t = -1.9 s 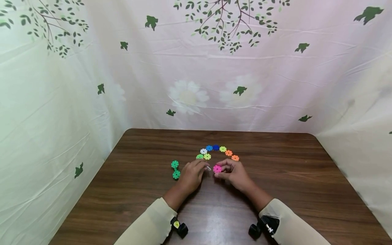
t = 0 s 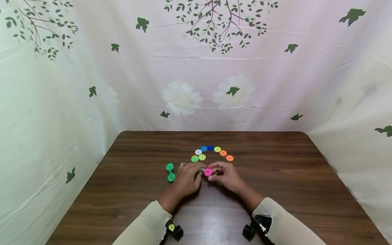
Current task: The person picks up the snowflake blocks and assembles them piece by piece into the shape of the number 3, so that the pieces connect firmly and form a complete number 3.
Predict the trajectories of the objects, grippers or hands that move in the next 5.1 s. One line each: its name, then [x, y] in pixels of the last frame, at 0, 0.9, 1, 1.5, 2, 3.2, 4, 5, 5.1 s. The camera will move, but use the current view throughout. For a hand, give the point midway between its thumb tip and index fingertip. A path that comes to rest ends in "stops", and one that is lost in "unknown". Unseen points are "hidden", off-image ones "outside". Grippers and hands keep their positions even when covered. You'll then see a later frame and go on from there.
orange snowflake block: [230, 158] [230, 158] [230, 158] [230, 157] [228, 159] [221, 163] [215, 168] stops
right hand: [211, 175] [224, 159] [227, 159] [231, 158] [232, 161] [225, 164] [218, 171] [216, 174] [216, 174]

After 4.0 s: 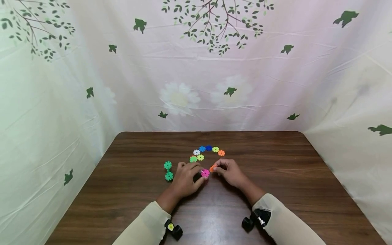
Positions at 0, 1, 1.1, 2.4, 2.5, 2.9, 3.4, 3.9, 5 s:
right hand: [216, 171] [214, 174] [214, 174] [219, 162] [220, 159] [223, 154] [221, 150] stops

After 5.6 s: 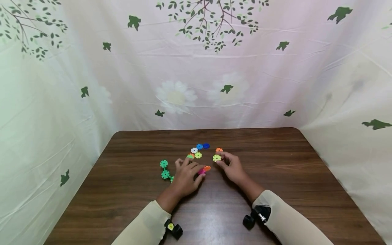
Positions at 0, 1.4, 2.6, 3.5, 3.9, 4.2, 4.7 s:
orange snowflake block: [207, 168] [207, 170] [203, 173] stops
yellow snowflake block: [217, 158] [212, 167] [208, 173] stops
left hand: [208, 172] [209, 174] [208, 173] [208, 176] [204, 175] stops
right hand: [219, 158] [215, 170] [216, 166] [208, 156] [206, 162] [204, 173] [205, 175]

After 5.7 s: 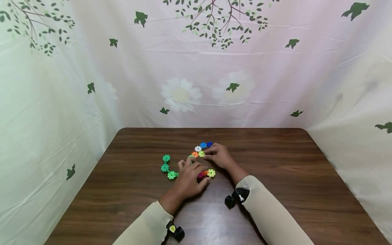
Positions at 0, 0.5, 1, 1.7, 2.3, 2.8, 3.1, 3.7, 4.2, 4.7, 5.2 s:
yellow snowflake block: [202, 154] [204, 155] [205, 157] [211, 159] [215, 161] [215, 164] [215, 165] [214, 165] stops
right hand: [207, 156] [207, 155] [209, 158] [211, 160] [216, 162] [218, 165] [218, 166] [217, 167] [216, 168] stops

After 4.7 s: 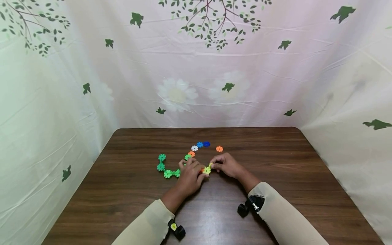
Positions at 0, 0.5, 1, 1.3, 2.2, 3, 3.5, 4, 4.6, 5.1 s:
yellow snowflake block: [207, 170] [206, 171] [206, 175] [204, 176] [203, 177] [203, 179] [201, 180] stops
yellow snowflake block: [211, 165] [210, 167] [210, 172] [209, 174] [208, 174] [207, 176] stops
white snowflake block: [195, 148] [195, 148] [195, 148] [195, 148] [195, 148] [195, 148] [195, 148] [195, 149] [197, 151] [201, 154]
right hand: [213, 168] [213, 169] [214, 174] [213, 177] [216, 171] [204, 156] [200, 151] [199, 153] [201, 154] [204, 159]

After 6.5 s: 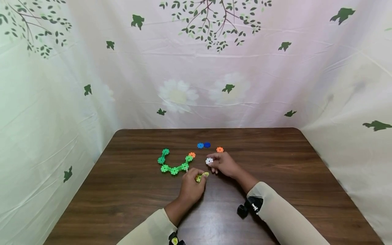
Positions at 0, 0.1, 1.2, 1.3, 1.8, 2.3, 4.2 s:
white snowflake block: [209, 161] [210, 163] [211, 170] stops
right hand: [210, 162] [211, 163] [214, 172] [214, 172] [213, 173] stops

